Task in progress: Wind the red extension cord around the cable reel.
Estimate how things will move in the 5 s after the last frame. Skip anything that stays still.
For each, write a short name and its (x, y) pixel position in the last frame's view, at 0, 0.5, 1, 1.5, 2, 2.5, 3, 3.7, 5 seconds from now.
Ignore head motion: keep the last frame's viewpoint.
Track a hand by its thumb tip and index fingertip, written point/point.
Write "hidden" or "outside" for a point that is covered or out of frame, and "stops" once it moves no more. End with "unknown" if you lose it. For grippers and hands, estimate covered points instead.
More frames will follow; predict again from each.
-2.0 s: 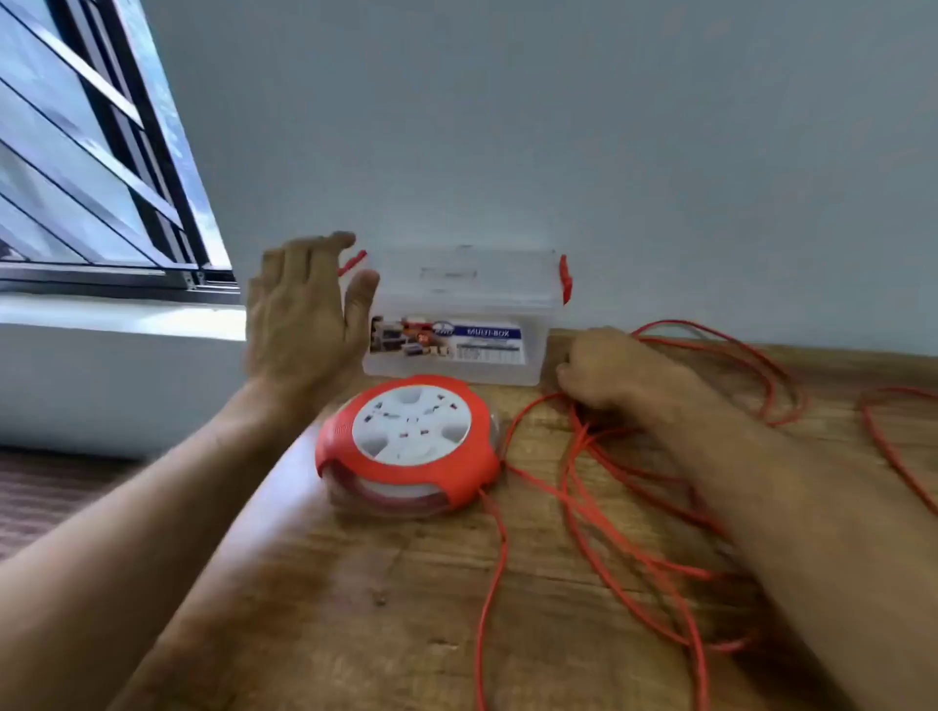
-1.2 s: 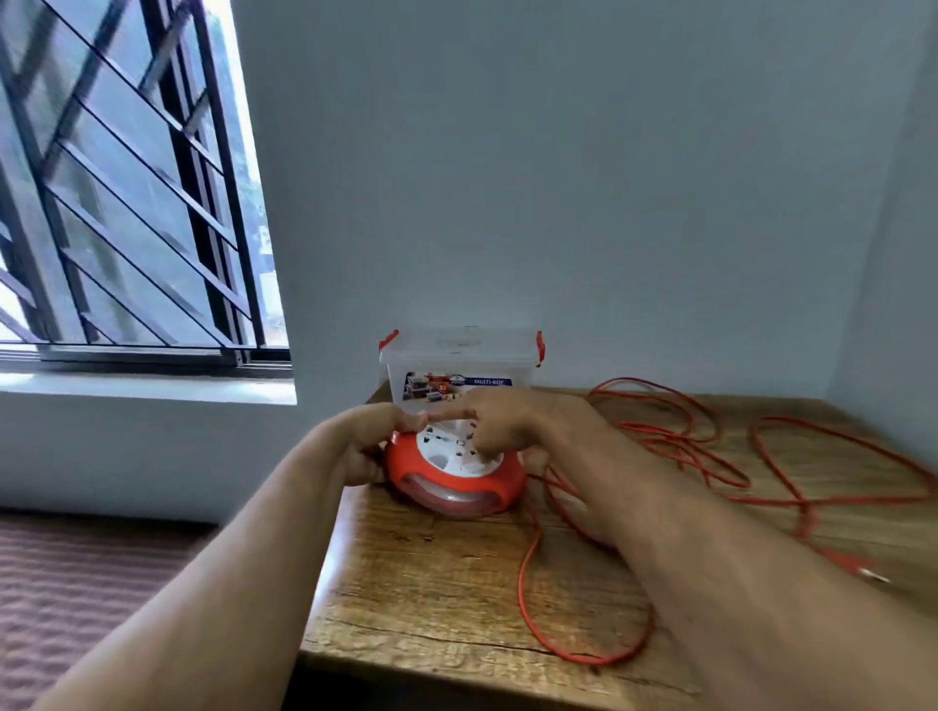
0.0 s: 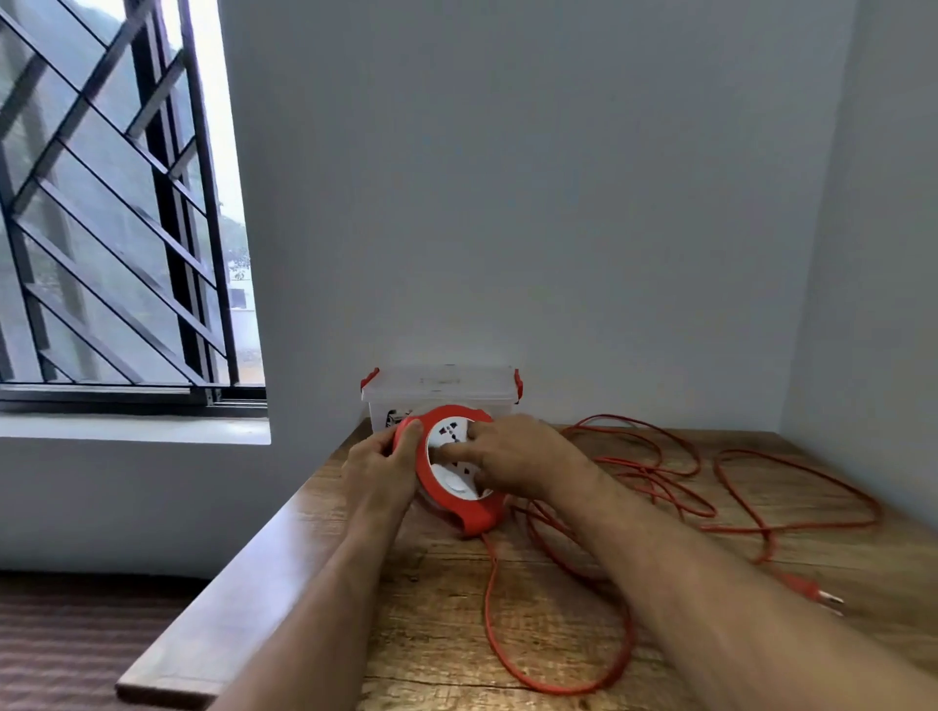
red and white cable reel: (456, 463) (460, 455) (461, 466) (455, 465) (448, 477) (444, 461) (469, 488) (455, 465) (454, 487)
left hand: (414, 414)/(430, 434) (411, 415)/(432, 436) (426, 412)/(434, 419) (407, 418)/(424, 432) (405, 424)/(418, 438) (396, 416)/(407, 424) (426, 432)/(438, 455) (415, 417)/(419, 414) (415, 431)/(425, 451)
right hand: (470, 472)/(425, 440) (485, 459)/(432, 438) (456, 431)/(464, 445) (478, 453)/(434, 441) (471, 491)/(423, 465) (464, 478)/(431, 430) (500, 474)/(430, 492) (426, 437)/(462, 445) (499, 490)/(444, 509)

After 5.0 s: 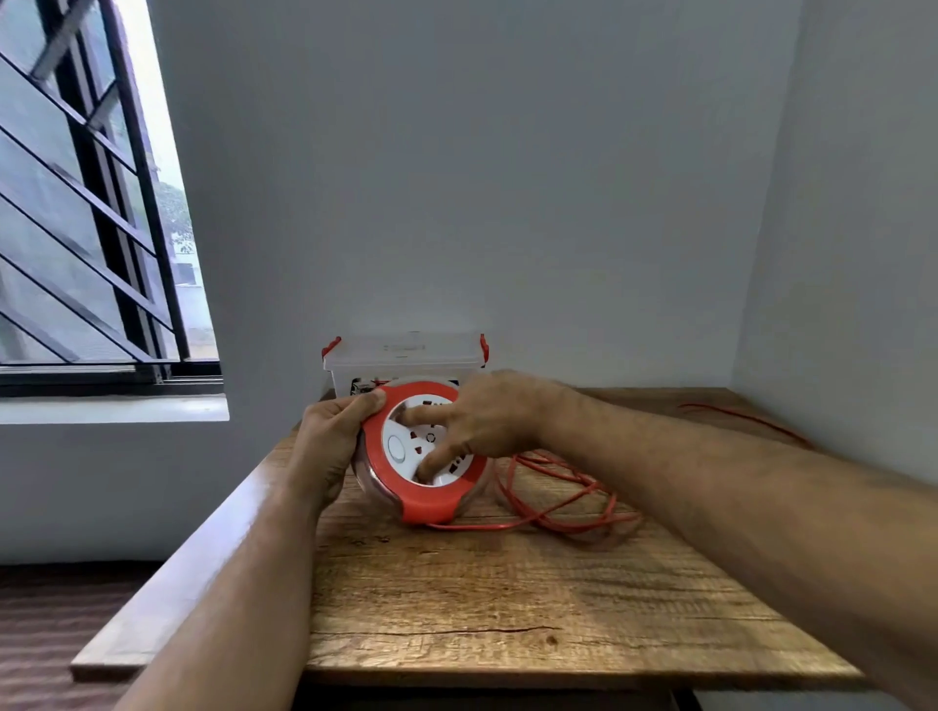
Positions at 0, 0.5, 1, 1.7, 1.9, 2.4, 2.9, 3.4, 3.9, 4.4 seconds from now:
red and white cable reel: (422, 449) (435, 399) (435, 412) (426, 397) (403, 390) (396, 336) (392, 393) (411, 341) (408, 411) (435, 377)
red extension cord with plug: (572, 498) (572, 498) (572, 498) (572, 498) (567, 459) (529, 481) (519, 500) (541, 472) (547, 494) (614, 457)
left hand: (380, 395)/(391, 415) (389, 362)/(400, 365) (380, 374)/(394, 380) (383, 363)/(394, 371) (364, 358)/(362, 360) (338, 287)/(350, 287) (366, 310)/(379, 329) (359, 286)/(356, 287) (388, 331)/(394, 358) (408, 326)/(403, 319)
right hand: (467, 449)/(412, 470) (423, 399)/(434, 350) (486, 416)/(419, 418) (411, 395)/(431, 350) (408, 374)/(413, 384) (450, 355)/(385, 328) (435, 415)/(366, 399) (454, 337)/(451, 317) (455, 409)/(382, 412) (422, 340)/(441, 362)

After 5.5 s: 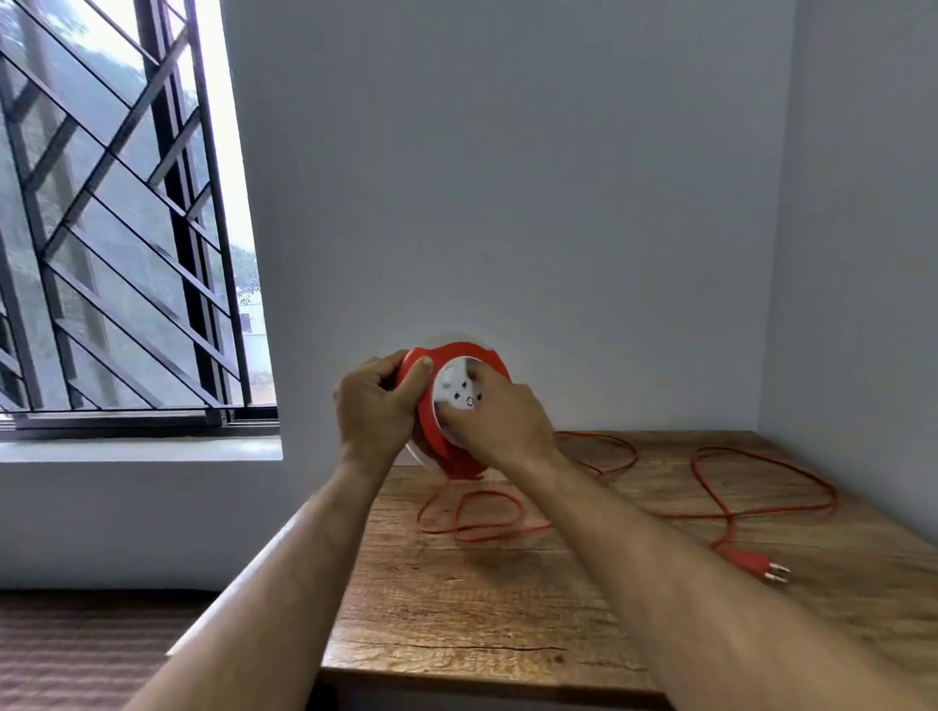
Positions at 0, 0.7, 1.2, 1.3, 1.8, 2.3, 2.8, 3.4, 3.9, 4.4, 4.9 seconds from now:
red and white cable reel: (454, 408) (445, 428) (451, 416) (457, 413) (453, 391) (452, 409) (458, 418) (449, 404) (449, 452) (447, 444) (438, 428)
red extension cord with plug: (586, 491) (545, 523) (548, 533) (615, 503) (619, 501) (624, 504) (564, 517) (652, 503) (572, 517) (660, 505) (655, 499)
left hand: (425, 355)/(423, 354) (412, 367)/(422, 374) (425, 355)/(426, 355) (435, 360)/(425, 354) (404, 340)/(414, 342) (418, 360)/(408, 355) (428, 358)/(424, 355) (409, 361)/(404, 355) (413, 388)/(423, 396) (429, 378)/(433, 374) (392, 372)/(395, 375)
right hand: (439, 395)/(459, 365) (496, 441)/(431, 434) (435, 416)/(453, 365) (438, 383)/(460, 389) (483, 404)/(475, 341) (486, 408)/(488, 382) (463, 432)/(434, 381) (475, 409)/(461, 379) (491, 461)/(428, 451) (447, 467)/(434, 405) (503, 463)/(488, 438)

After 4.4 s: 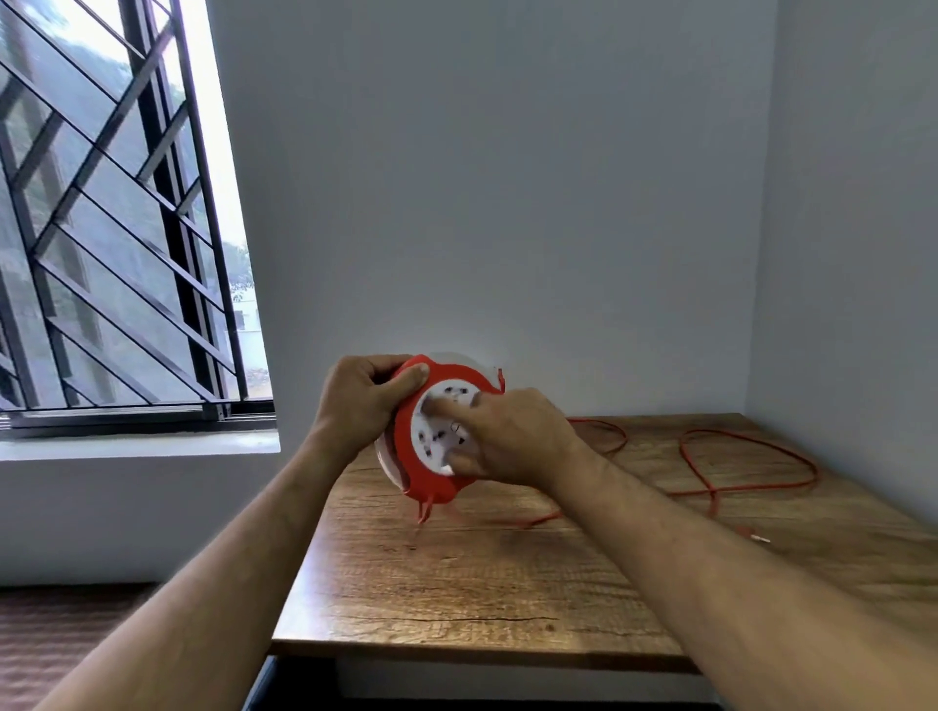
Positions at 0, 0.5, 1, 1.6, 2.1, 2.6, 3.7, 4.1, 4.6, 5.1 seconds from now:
red and white cable reel: (440, 428) (432, 413) (432, 442) (440, 407) (432, 414) (432, 448) (446, 446) (463, 416) (449, 428) (461, 424)
red extension cord with plug: (645, 481) (641, 476) (636, 479) (646, 476) (665, 517) (607, 654) (590, 526) (627, 496) (629, 499) (570, 535)
left hand: (421, 364)/(425, 361) (385, 360)/(389, 363) (398, 382)/(405, 383) (426, 378)/(407, 363) (394, 358)/(398, 372) (427, 375)/(427, 388) (433, 374)/(435, 385) (446, 378)/(427, 368) (413, 367)/(411, 371) (445, 358)/(435, 354)
right hand: (441, 450)/(427, 391) (495, 446)/(480, 423) (457, 454)/(409, 419) (441, 382)/(427, 405) (465, 419)/(453, 381) (469, 472)/(413, 443) (485, 470)/(429, 439) (471, 382)/(461, 410) (482, 443)/(428, 428) (458, 443)/(453, 386)

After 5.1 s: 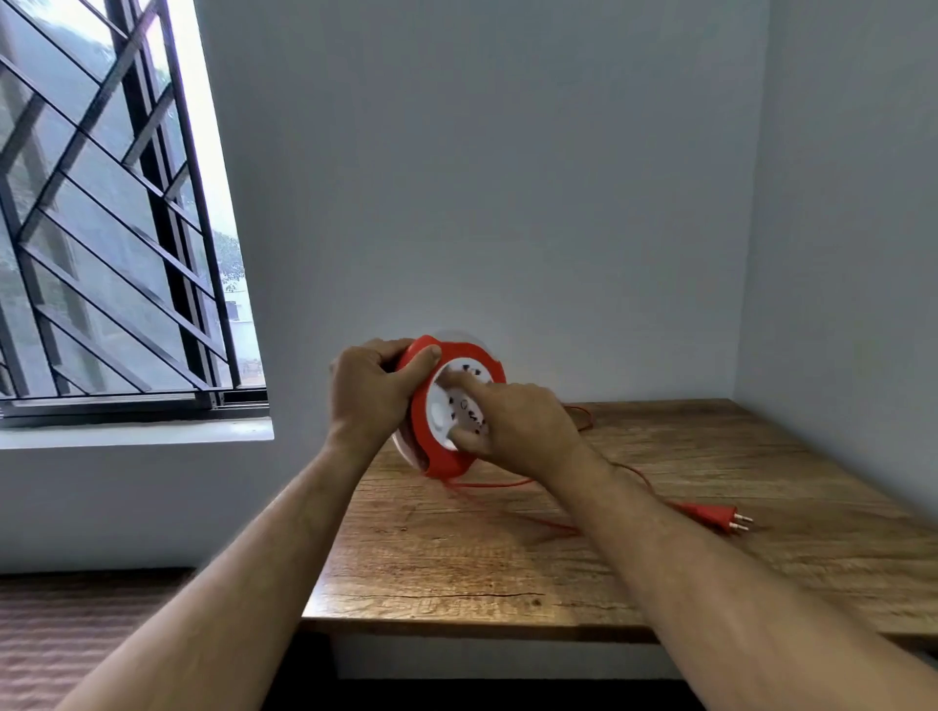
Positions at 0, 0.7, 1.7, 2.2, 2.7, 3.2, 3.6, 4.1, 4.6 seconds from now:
red and white cable reel: (450, 406) (436, 403) (450, 416) (446, 409) (439, 414) (425, 430) (436, 382) (428, 425) (443, 420)
red extension cord with plug: (557, 513) (562, 464) (611, 484) (692, 511) (552, 478) (399, 514) (505, 504) (522, 515) (523, 526)
left hand: (434, 341)/(425, 337) (405, 340)/(397, 342) (429, 367)/(409, 352) (412, 346)/(410, 351) (430, 337)/(431, 340) (425, 357)/(423, 357) (414, 334)/(392, 323) (419, 350)/(412, 372) (446, 348)/(440, 360)
right hand: (448, 425)/(442, 369) (462, 424)/(417, 392) (444, 382)/(463, 398) (487, 425)/(448, 398) (492, 430)/(423, 404) (454, 454)/(410, 416) (432, 346)/(444, 369) (488, 431)/(424, 426) (452, 447)/(430, 396)

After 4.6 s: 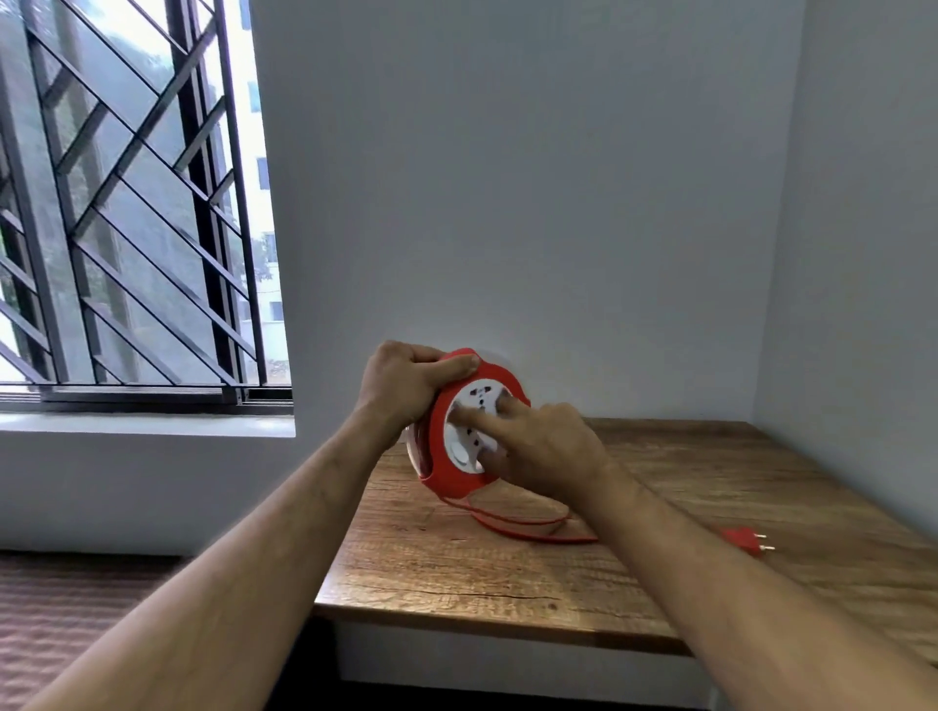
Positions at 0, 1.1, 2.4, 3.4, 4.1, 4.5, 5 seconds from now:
red and white cable reel: (469, 425) (468, 459) (472, 436) (483, 416) (464, 450) (458, 464) (482, 412)
red extension cord with plug: (542, 531) (514, 600) (517, 676) (546, 530) (541, 575) (535, 580) (516, 534)
left hand: (476, 357)/(468, 368) (481, 383)/(460, 405) (476, 360)/(465, 388) (466, 361)/(458, 363) (468, 376)/(456, 401) (484, 391)/(465, 411) (484, 346)/(481, 354)
right hand: (476, 451)/(458, 401) (527, 468)/(470, 466) (521, 452)/(467, 434) (472, 401)/(502, 380) (510, 473)/(467, 470) (507, 477)/(452, 479) (476, 437)/(478, 376)

